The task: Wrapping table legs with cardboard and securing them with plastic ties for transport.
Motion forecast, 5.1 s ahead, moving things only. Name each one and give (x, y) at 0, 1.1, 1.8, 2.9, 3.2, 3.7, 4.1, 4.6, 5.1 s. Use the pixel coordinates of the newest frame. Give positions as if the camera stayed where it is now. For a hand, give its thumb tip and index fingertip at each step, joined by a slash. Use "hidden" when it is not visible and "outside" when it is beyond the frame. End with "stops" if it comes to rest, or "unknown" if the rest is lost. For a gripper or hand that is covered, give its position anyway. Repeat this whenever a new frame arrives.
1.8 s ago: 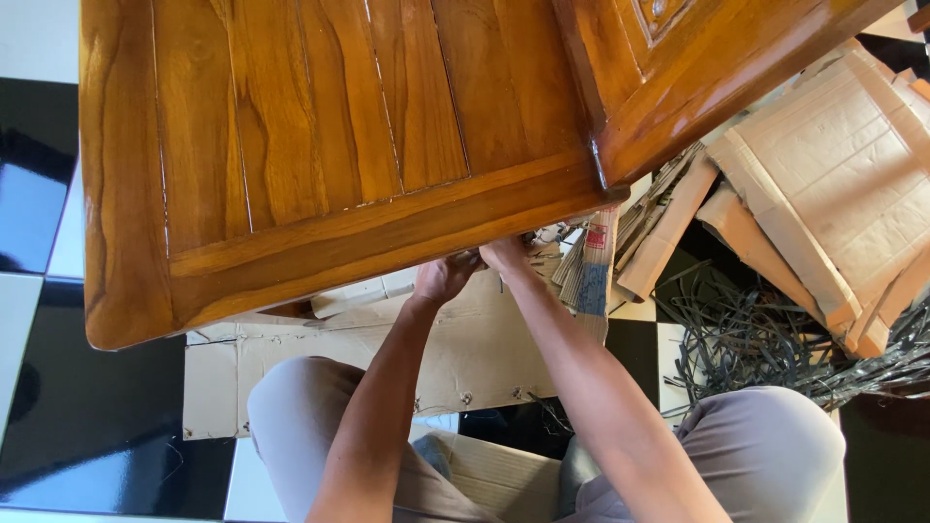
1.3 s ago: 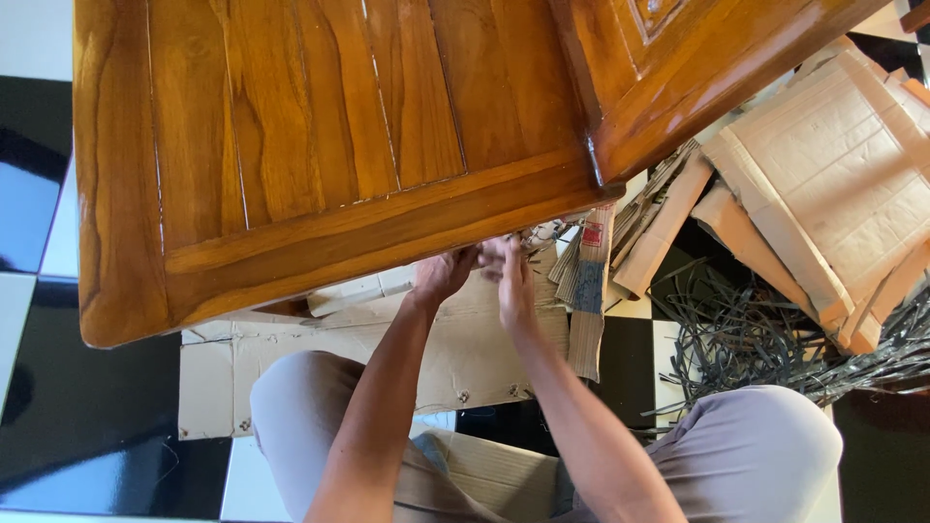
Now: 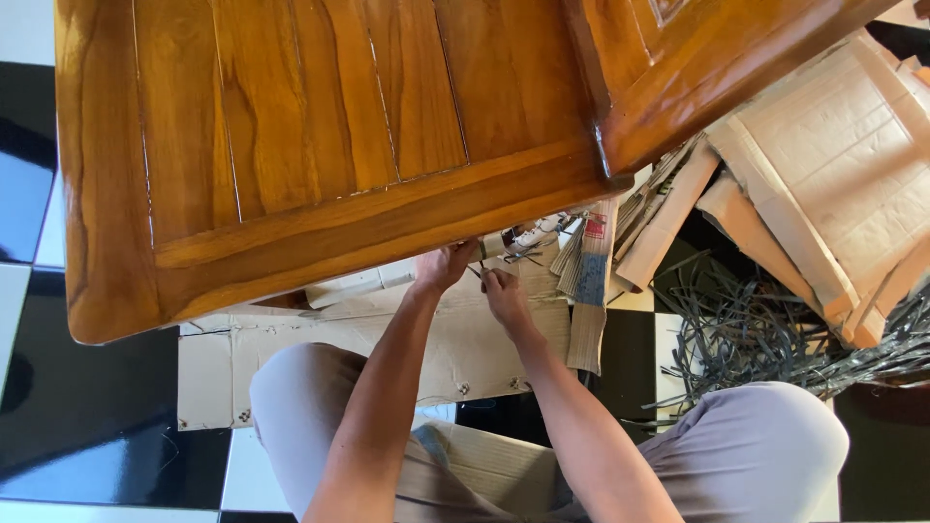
left hand: (478, 240)/(468, 252) (482, 255)/(487, 245) (488, 254)/(485, 247) (486, 254)/(478, 246) (489, 251)/(478, 251) (474, 241)/(465, 250) (467, 230)/(466, 236) (477, 238)/(482, 237) (486, 245)/(482, 238)
right hand: (484, 272)/(482, 291) (491, 279)/(482, 265) (491, 261)/(486, 255) (485, 260)/(485, 259) (493, 249)/(490, 250) (497, 261)/(496, 261) (494, 268)/(494, 267) (499, 257)/(498, 258) (482, 254)/(481, 250)

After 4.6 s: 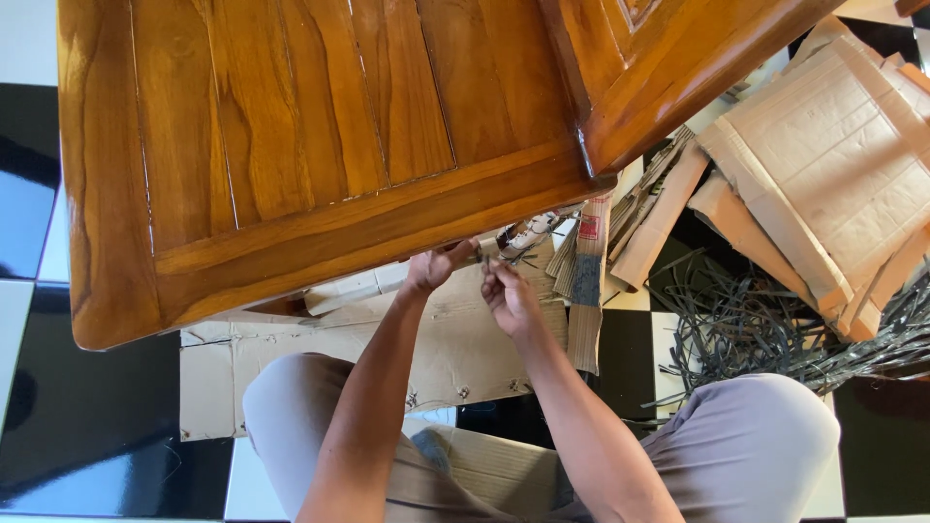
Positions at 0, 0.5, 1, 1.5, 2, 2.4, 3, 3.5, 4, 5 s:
black plastic tie: (484, 260) (478, 254) (478, 252) (476, 251) (477, 253) (477, 250) (481, 255) (463, 249) stops
left hand: (470, 244)/(475, 243) (480, 251)/(475, 244) (482, 254)/(469, 255) (479, 255)/(465, 253) (477, 249)/(462, 254) (480, 253)/(473, 254) (474, 241)/(461, 247) (473, 237)/(467, 244) (505, 267)/(504, 268) (531, 373)/(528, 370)
right hand: (492, 262)/(492, 263) (475, 260)/(475, 256) (484, 257)/(484, 259) (478, 259)/(479, 249) (474, 263)/(472, 258) (480, 256)/(479, 250) (485, 274)/(486, 276) (480, 318)/(482, 321) (502, 350)/(501, 354) (581, 381)/(583, 383)

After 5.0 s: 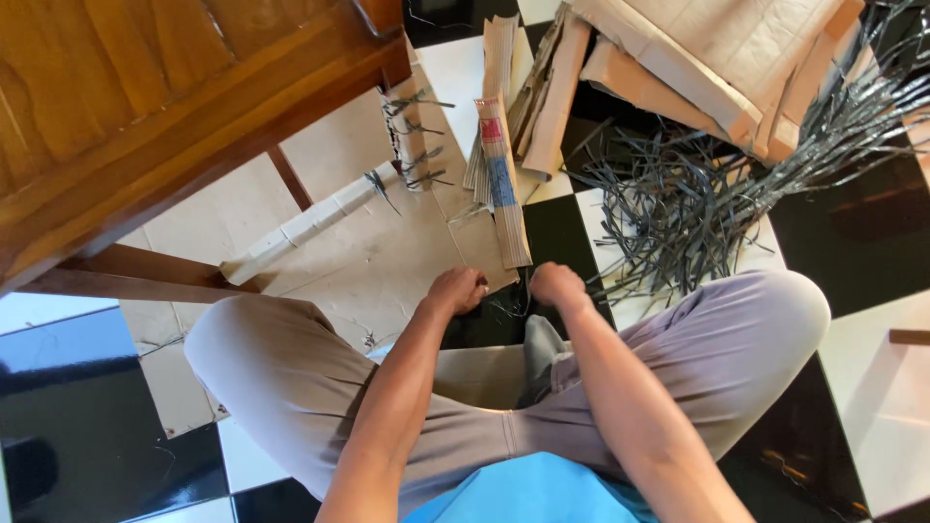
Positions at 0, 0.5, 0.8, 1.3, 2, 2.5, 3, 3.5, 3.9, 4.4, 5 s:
black plastic tie: (523, 288) (521, 286) (512, 272) (469, 257) (425, 226) (402, 269) (385, 262) (361, 255) (354, 245) (360, 241) (343, 214)
left hand: (482, 287)/(481, 287) (489, 285)/(487, 286) (496, 245)/(499, 265) (452, 227)/(454, 230) (437, 229)/(441, 235) (335, 213)/(339, 218) (325, 205)/(323, 204) (324, 196)/(329, 213) (329, 194)/(332, 212) (325, 199)/(324, 212) (316, 198)/(315, 212)
right hand: (533, 284)/(538, 286) (526, 279)/(522, 280) (506, 258)/(500, 249) (489, 279)/(489, 274) (432, 248)/(434, 242) (427, 273)/(433, 282) (381, 240)/(378, 243) (357, 221)/(361, 218) (365, 220)/(366, 215) (362, 221)/(358, 216) (347, 233)/(352, 241)

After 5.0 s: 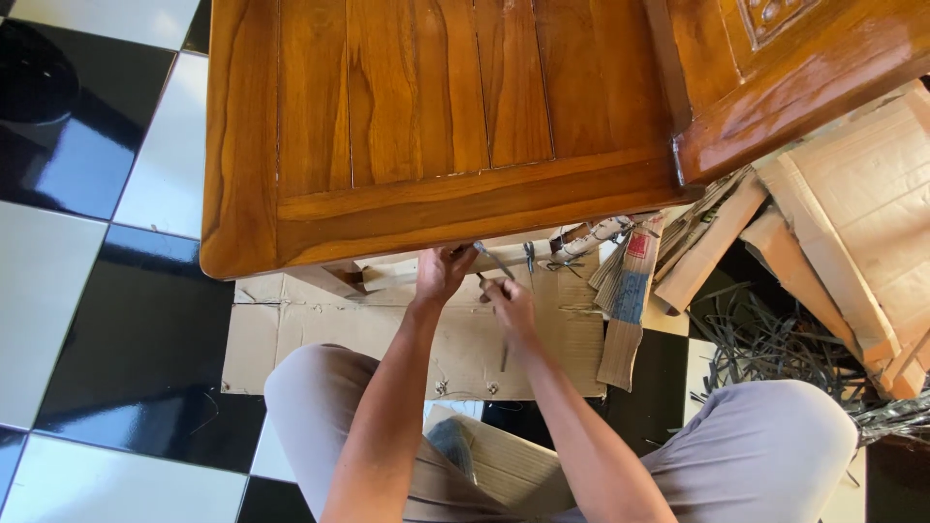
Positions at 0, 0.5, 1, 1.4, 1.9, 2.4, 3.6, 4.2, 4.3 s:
left hand: (483, 245)/(473, 256) (484, 257)/(485, 251) (485, 251)/(487, 250) (481, 253)/(483, 249) (480, 256)/(479, 253) (479, 244)/(473, 249) (484, 264)/(489, 255) stops
right hand: (484, 281)/(483, 290) (497, 228)/(493, 234) (516, 220)/(509, 228) (501, 277)/(497, 268) (480, 273)/(483, 260) (486, 273)/(483, 274) (488, 284)/(492, 287) (491, 266)/(491, 264) (493, 262)/(495, 261)

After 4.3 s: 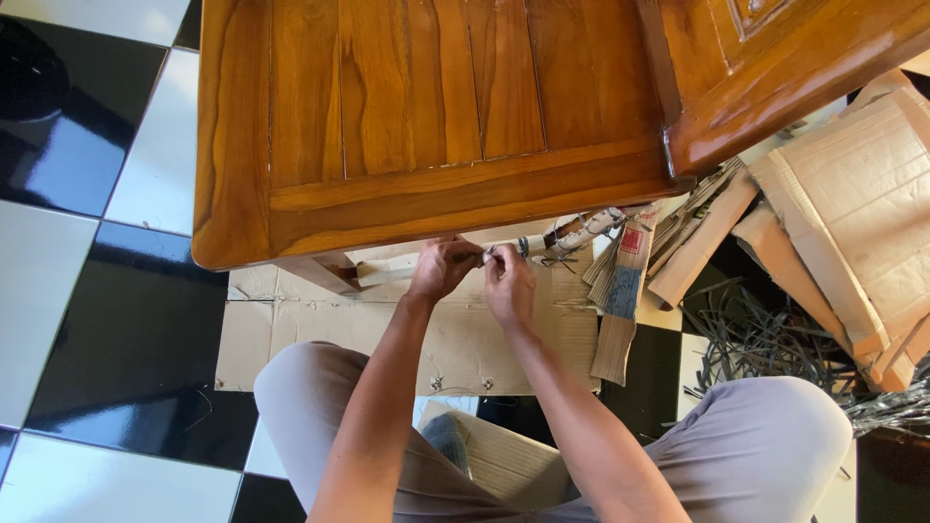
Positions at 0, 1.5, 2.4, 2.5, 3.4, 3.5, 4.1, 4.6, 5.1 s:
left hand: (479, 262)/(483, 254) (475, 244)/(473, 245) (472, 234)/(466, 246) (476, 236)/(469, 247) (479, 259)/(481, 252) (481, 260)/(482, 253) (478, 261)/(477, 256) stops
right hand: (487, 258)/(490, 258) (486, 267)/(488, 269) (481, 286)/(482, 287) (481, 286)/(482, 287) (483, 272)/(476, 264) (484, 271)/(474, 265) (487, 255)/(488, 250) (485, 260)/(480, 254) (483, 264)/(481, 260)

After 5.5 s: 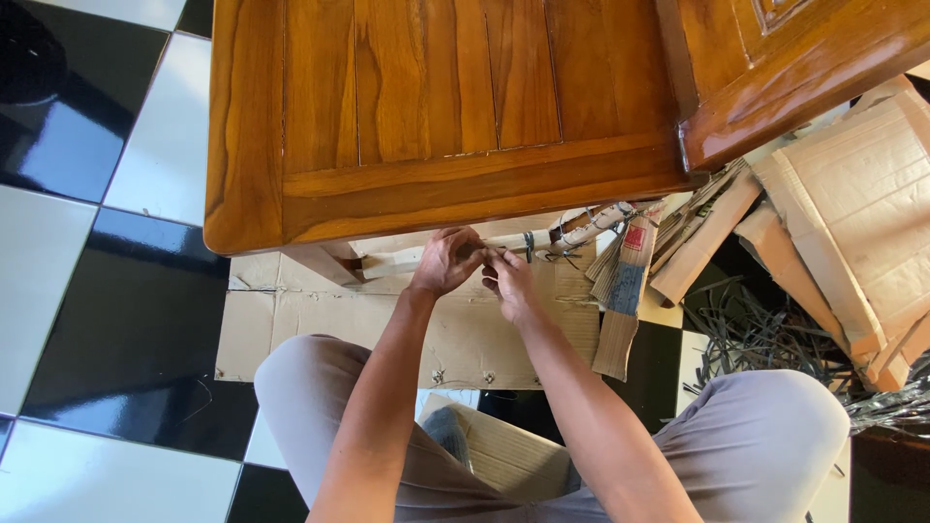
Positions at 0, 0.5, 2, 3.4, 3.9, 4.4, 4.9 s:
black plastic tie: (487, 251) (485, 251) (513, 249) stops
cardboard strip with red and blue print: (626, 289) (626, 289) (626, 289) (626, 289) (626, 289) (626, 289) (632, 258)
left hand: (481, 255)/(479, 250) (479, 247)/(477, 246) (498, 256)/(506, 251) (579, 354)/(580, 347) (577, 354)/(580, 347) (573, 360)/(577, 343) (567, 356)/(570, 342)
right hand: (489, 250)/(484, 253) (486, 256)/(487, 258) (498, 339)/(496, 336) (711, 364)/(713, 354) (660, 354)/(661, 347) (649, 338)/(660, 335) (629, 339)/(624, 339)

